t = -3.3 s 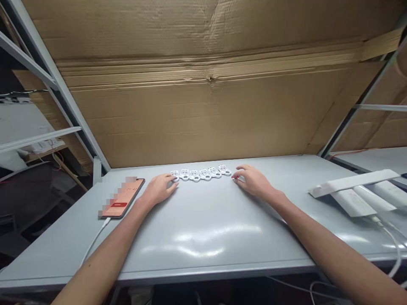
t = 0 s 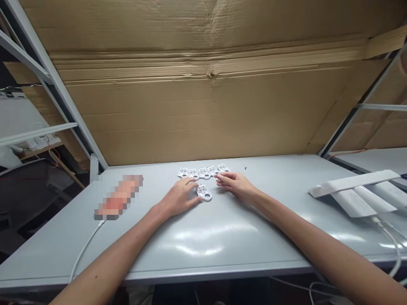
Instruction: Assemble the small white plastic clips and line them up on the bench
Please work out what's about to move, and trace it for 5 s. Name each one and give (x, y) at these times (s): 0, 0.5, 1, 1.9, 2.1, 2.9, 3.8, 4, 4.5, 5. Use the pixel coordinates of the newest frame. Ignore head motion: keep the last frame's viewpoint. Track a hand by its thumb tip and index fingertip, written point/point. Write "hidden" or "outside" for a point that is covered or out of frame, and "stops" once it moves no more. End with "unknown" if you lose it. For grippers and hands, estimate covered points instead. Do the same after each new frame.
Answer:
white plastic clip: (204, 192) (207, 196) (207, 197) (199, 194) (197, 197) (170, 185) (170, 175) stops
white plastic clip: (183, 173) (183, 173) (183, 173) (183, 173) (183, 173) (183, 173) (183, 173) (183, 173) (183, 182) (185, 186)
tiny red insert: (216, 176) (211, 187) hidden hidden hidden hidden hidden hidden hidden hidden
left hand: (202, 199)/(201, 189) (205, 201)/(205, 191) (206, 201)/(205, 193) (206, 203)/(202, 193) (205, 205)/(199, 199) (171, 190)/(173, 182) (182, 180)/(179, 171) (187, 185)/(187, 179) (187, 186)/(187, 181) (189, 191)/(185, 187)
right hand: (216, 177)/(214, 179) (211, 188)/(209, 191) (209, 192)/(207, 196) (210, 205)/(197, 198) (210, 204)/(195, 198) (212, 200)/(206, 196) (226, 182)/(221, 179) (236, 175)/(232, 174) (232, 176)/(230, 178) (233, 173)/(231, 176)

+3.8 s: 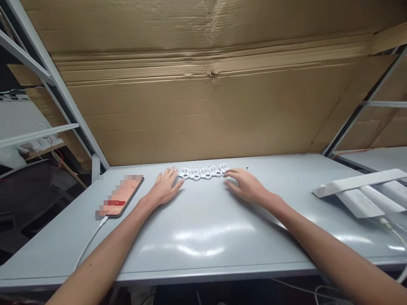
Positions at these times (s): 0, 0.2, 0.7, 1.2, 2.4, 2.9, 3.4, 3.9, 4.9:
white plastic clip: (184, 173) (184, 173) (184, 182) (185, 186) (203, 193) (203, 192) (207, 197) (205, 197) (181, 179)
tiny red insert: hidden hidden (235, 175) hidden (217, 179) (212, 181) hidden hidden hidden
left hand: (183, 181)/(180, 171) (187, 185)/(188, 179) (188, 186)/(188, 181) (190, 191)/(186, 187) (205, 201)/(203, 187) (204, 200)/(203, 186) (207, 204)/(208, 192) (204, 203)/(205, 193) (182, 184)/(184, 176)
right hand: (227, 182)/(222, 180) (237, 175)/(233, 174) (234, 176)/(232, 178) (234, 173)/(232, 176) (220, 179)/(217, 178) (212, 183)/(211, 185) (212, 195)/(207, 198) (212, 198)/(204, 198) (212, 202)/(205, 196)

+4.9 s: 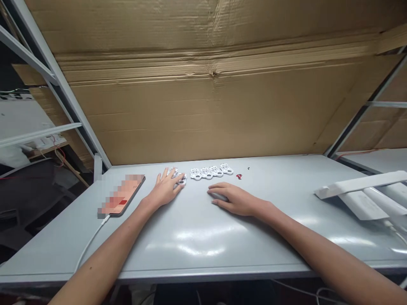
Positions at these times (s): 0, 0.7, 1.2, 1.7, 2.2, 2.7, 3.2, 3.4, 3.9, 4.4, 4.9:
white plastic clip: (196, 174) (196, 174) (196, 174) (196, 177) (200, 190) (202, 196) (202, 194) (202, 195) (202, 190) (207, 194) (209, 197)
tiny red insert: hidden hidden hidden hidden hidden (236, 172) (223, 177) (221, 179) (219, 179) (217, 180) hidden
left hand: (183, 184)/(185, 175) (200, 191)/(200, 174) (202, 194)/(202, 176) (203, 194)/(203, 184) (203, 199)/(205, 187) (205, 202)/(209, 190) (204, 204)/(204, 188) (204, 204)/(204, 187) (202, 197)/(201, 185) (205, 200)/(205, 190) (207, 202)/(207, 191)
right hand: (213, 201)/(206, 195) (233, 176)/(227, 174) (240, 176)/(235, 179) (238, 175)/(239, 177) (238, 174)/(236, 175) (236, 170)/(234, 174) (222, 177)/(221, 182) (224, 176)/(222, 179) (222, 180)/(219, 180) (216, 181)/(215, 184) (214, 194)/(210, 197)

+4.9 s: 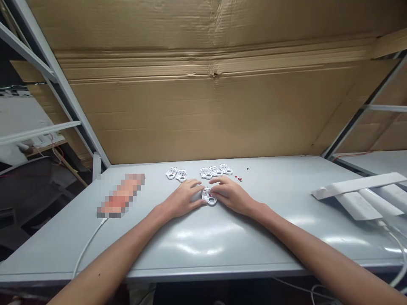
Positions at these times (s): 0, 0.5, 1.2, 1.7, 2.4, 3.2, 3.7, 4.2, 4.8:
white plastic clip: (209, 197) (205, 192) (195, 184) (193, 176) stops
white plastic clip: (205, 173) (205, 173) (205, 173) (205, 173) (206, 177) (205, 190) stops
tiny red insert: hidden hidden hidden hidden hidden hidden hidden (235, 177) (225, 173)
left hand: (206, 202)/(207, 191) (202, 197)/(201, 187) (199, 200)/(198, 194) (201, 192)/(197, 180) (199, 194)/(199, 183) (203, 203)/(207, 192) (204, 204)/(207, 194) (205, 205)/(208, 194) (204, 208)/(207, 194)
right hand: (214, 194)/(209, 197) (214, 198)/(203, 195) (215, 197)/(208, 192) (212, 197)/(206, 189) (209, 202)/(204, 184) (236, 176)/(235, 176) (234, 176)/(233, 180) (235, 176)/(235, 180) (224, 174)/(217, 172)

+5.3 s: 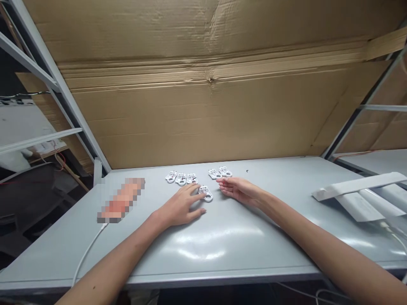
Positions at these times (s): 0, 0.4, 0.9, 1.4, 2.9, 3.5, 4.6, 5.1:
white plastic clip: (206, 193) (206, 194) (206, 194) (206, 194) (210, 195) (205, 187) (204, 179) (204, 179)
white plastic clip: (214, 174) (214, 174) (214, 174) (214, 174) (214, 174) (214, 174) (219, 187) (210, 196)
left hand: (204, 211)/(207, 197) (204, 211)/(207, 196) (204, 211)/(208, 195) (204, 212)/(208, 197) (208, 218)/(214, 200) (207, 212)/(211, 195) (195, 199)/(198, 196) (197, 201)/(201, 194)
right hand: (221, 181)/(217, 181) (222, 188)/(217, 178) (217, 186)/(214, 181) (216, 186)/(218, 190) (219, 193)/(212, 193) (219, 197)/(214, 194) (217, 192)/(214, 187) (211, 205)/(206, 192)

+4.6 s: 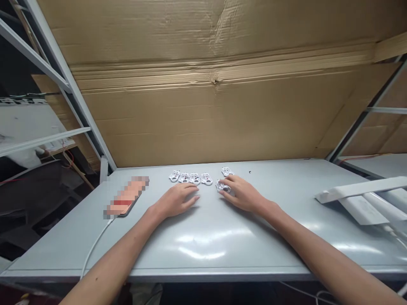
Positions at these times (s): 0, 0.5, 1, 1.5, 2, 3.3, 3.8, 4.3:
white plastic clip: (222, 186) (213, 196) (210, 195) (206, 192) (205, 193) (207, 194) (210, 196) (213, 196)
tiny red insert: hidden hidden hidden (241, 181) (235, 175) (227, 180) (224, 183) (218, 187)
left hand: (198, 197)/(201, 195) (200, 200)/(204, 194) (210, 211)/(216, 200) (206, 207)/(211, 197) (206, 210)/(210, 198) (206, 208)/(208, 190) (207, 208)/(210, 194) (209, 217)/(213, 200)
right hand: (220, 192)/(217, 187) (214, 204)/(209, 191) (242, 181)/(242, 181) (245, 183)/(242, 186) (235, 176)/(234, 178) (228, 181)/(226, 178) (225, 182)/(223, 183) (220, 187)/(217, 190)

